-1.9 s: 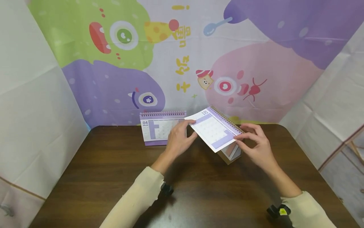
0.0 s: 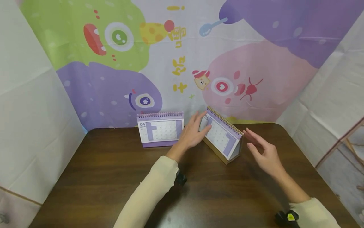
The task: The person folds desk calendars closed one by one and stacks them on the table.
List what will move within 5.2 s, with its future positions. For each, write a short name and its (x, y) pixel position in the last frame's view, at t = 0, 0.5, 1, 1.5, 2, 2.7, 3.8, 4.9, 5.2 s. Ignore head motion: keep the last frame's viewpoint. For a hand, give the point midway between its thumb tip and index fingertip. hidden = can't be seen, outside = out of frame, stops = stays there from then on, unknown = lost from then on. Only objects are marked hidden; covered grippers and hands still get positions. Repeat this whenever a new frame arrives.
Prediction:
left hand: (206, 118) (211, 114) (215, 117) stops
right hand: (242, 135) (243, 144) stops

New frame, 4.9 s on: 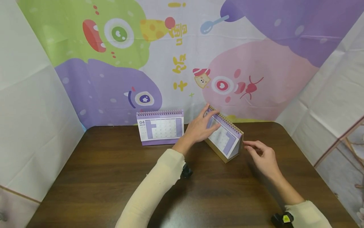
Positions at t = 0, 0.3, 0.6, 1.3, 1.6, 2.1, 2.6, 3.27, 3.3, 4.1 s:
right hand: (239, 143) (240, 143) (241, 143) (243, 140) (242, 140) (244, 133) (242, 132) (245, 126) (245, 126) (247, 120)

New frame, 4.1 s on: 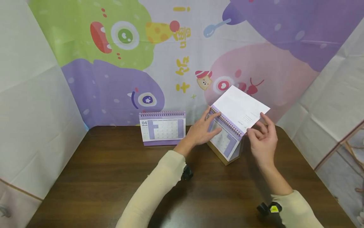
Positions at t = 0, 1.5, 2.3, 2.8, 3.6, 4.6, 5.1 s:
left hand: (218, 120) (206, 108) (197, 119) (193, 131) (196, 139) (211, 125) (217, 123)
right hand: (248, 121) (235, 127) (228, 137) (226, 142) (226, 145) (240, 139) (241, 143)

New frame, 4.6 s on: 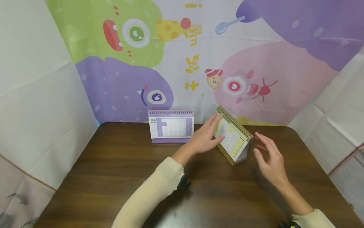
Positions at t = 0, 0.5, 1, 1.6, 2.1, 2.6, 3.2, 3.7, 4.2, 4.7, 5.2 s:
left hand: (220, 124) (226, 123) (230, 126) (231, 128) (231, 128) (231, 129) (231, 130) (231, 130) (231, 131) (228, 124) (212, 106)
right hand: (250, 140) (250, 144) (249, 144) (249, 144) (255, 139) (254, 134) (255, 130) (253, 129) (249, 134) (247, 132) (244, 135)

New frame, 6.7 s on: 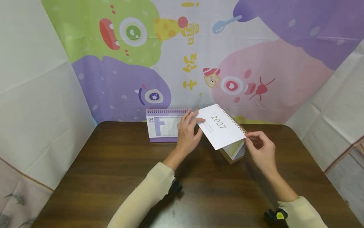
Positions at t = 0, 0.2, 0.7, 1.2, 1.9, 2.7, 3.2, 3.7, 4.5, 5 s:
left hand: (199, 124) (201, 125) (202, 130) (207, 134) (211, 131) (208, 117) (208, 115) (211, 117) (209, 117) (207, 119)

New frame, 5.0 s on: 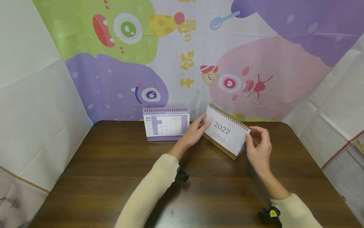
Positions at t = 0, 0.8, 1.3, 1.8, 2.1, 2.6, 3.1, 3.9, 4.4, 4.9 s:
left hand: (205, 117) (202, 122) (200, 125) (198, 128) (197, 129) (195, 127) (193, 120) (195, 120) (195, 121) (195, 124)
right hand: (244, 130) (244, 127) (244, 124) (242, 122) (242, 120) (242, 119) (245, 119) (243, 122) stops

